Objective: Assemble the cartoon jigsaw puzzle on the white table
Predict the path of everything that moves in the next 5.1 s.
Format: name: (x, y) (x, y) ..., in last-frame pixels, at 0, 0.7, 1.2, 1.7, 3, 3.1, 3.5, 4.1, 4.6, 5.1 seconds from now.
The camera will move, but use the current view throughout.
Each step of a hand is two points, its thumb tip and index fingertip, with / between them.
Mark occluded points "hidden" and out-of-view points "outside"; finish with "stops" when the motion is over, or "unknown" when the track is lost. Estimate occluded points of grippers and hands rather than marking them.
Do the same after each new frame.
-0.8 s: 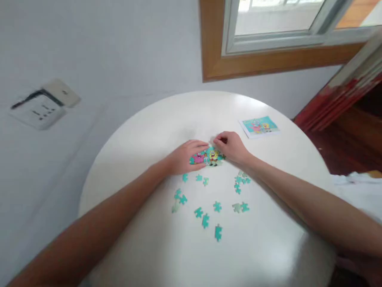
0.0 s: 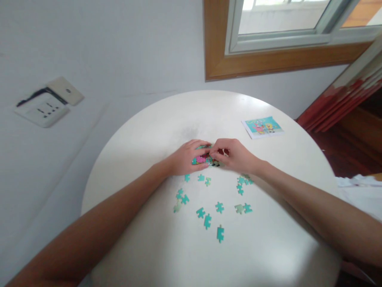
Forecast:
small teal puzzle piece: (241, 190) (241, 190) (241, 190) (221, 192) (224, 152) stops
left hand: (208, 166)/(214, 154) (208, 166)/(216, 152) (207, 165)/(215, 152) (207, 166)/(215, 152) (208, 166)/(215, 152) (208, 166)/(214, 152) (208, 165)/(215, 152) (208, 166)/(215, 152) (208, 161)/(214, 145) (204, 153)/(210, 145)
right hand: (213, 155)/(212, 159) (224, 145)/(225, 152) (247, 179)/(240, 185) (227, 187)/(226, 195) (223, 150)/(223, 151) (223, 150)/(223, 151) (223, 149)/(223, 150) (223, 146)/(223, 149) (226, 141)/(224, 146) (227, 141)/(224, 145)

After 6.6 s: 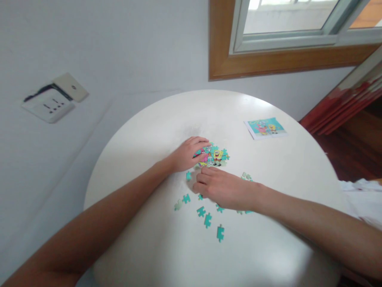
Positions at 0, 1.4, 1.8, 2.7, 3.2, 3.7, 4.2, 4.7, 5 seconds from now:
small teal puzzle piece: (200, 196) (222, 142) (222, 141) (219, 146) stops
right hand: (205, 192)/(198, 194) (224, 140)/(222, 141) (223, 138)/(222, 138) (220, 144)/(218, 147) (220, 145)/(217, 145) (224, 141)/(217, 142) (227, 139)/(220, 141) (228, 141)/(219, 142) (219, 151)/(214, 151)

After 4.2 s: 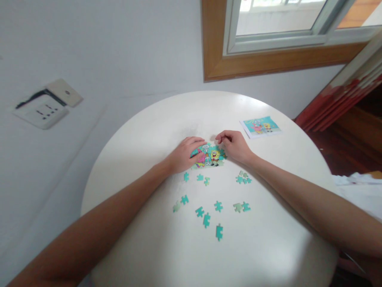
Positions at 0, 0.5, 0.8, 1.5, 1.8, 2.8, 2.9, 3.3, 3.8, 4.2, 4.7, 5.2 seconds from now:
pale green puzzle piece: (207, 182) (207, 182) (207, 182) (204, 184) (218, 147) (213, 148) stops
left hand: (204, 153)/(208, 144) (206, 160)/(210, 147) (206, 160)/(210, 148) (205, 160)/(210, 148) (207, 166)/(212, 152) (207, 166)/(212, 152) (207, 164)/(212, 152) (206, 171)/(214, 151) (205, 159)/(208, 142) (206, 168)/(211, 148) stops
right hand: (223, 140)/(216, 141) (224, 141)/(216, 143) (216, 152)/(211, 152) (207, 184)/(207, 185) (218, 144)/(218, 145) (214, 142)/(216, 149) (217, 137)/(216, 147) (219, 134)/(218, 144) (220, 134)/(218, 144) (222, 133)/(219, 140) stops

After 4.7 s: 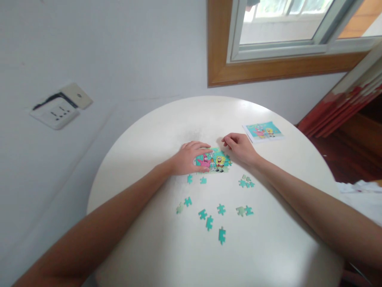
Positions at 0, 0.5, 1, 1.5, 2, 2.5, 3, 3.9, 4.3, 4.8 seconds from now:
small teal puzzle piece: (242, 183) (242, 183) (242, 183) (242, 183) (231, 186) (224, 190) (218, 170) (221, 149) stops
right hand: (224, 138)/(222, 143) (225, 138)/(222, 142) (224, 140)/(221, 144) (246, 175)/(238, 175) (237, 183)/(233, 187) (234, 192)/(224, 192) (224, 172)/(221, 178) (224, 145)/(220, 148) (223, 148)/(221, 147) (231, 144)/(226, 146)

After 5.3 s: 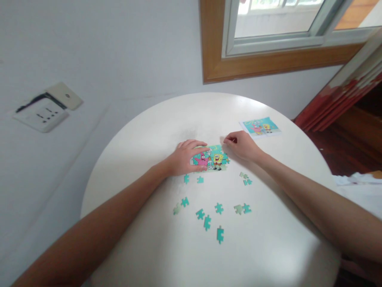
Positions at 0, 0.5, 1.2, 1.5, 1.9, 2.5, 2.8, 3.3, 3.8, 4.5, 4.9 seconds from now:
left hand: (208, 169)/(211, 151) (207, 168)/(211, 150) (207, 168)/(211, 150) (207, 168)/(211, 150) (207, 168)/(210, 150) (188, 141)/(192, 136) (192, 144)/(195, 142) (195, 146)/(199, 144) stops
right hand: (226, 141)/(224, 145) (226, 143)/(224, 146) (226, 145)/(224, 149) (229, 150)/(224, 153) (235, 150)/(229, 153) (233, 148)/(230, 150) (233, 149)/(230, 151) (234, 149)/(230, 151) (234, 149)/(231, 152) (222, 152)/(219, 156) (208, 167)/(205, 172)

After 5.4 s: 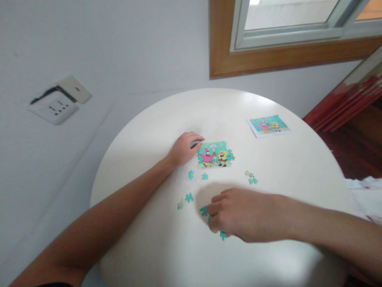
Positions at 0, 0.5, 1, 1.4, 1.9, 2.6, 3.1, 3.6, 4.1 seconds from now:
teal puzzle edge piece: (223, 234) (216, 221) (208, 205) (212, 159) (208, 159) (212, 153) (211, 160) (210, 155) (209, 152)
left hand: (201, 143)/(205, 142) (201, 143)/(205, 142) (201, 143)/(205, 142) (203, 143)/(208, 143) (205, 148)/(209, 147) (211, 154)/(210, 152) (213, 161)/(211, 155) (209, 156)/(214, 150) (211, 149)/(211, 144)
right hand: (225, 228)/(227, 235) (221, 239)/(223, 246) (212, 205)/(209, 213) (211, 161)/(211, 158) (210, 157)/(209, 158) (211, 151)/(212, 150) (209, 154)/(213, 153) (211, 152)/(213, 150) (210, 154)/(211, 153)

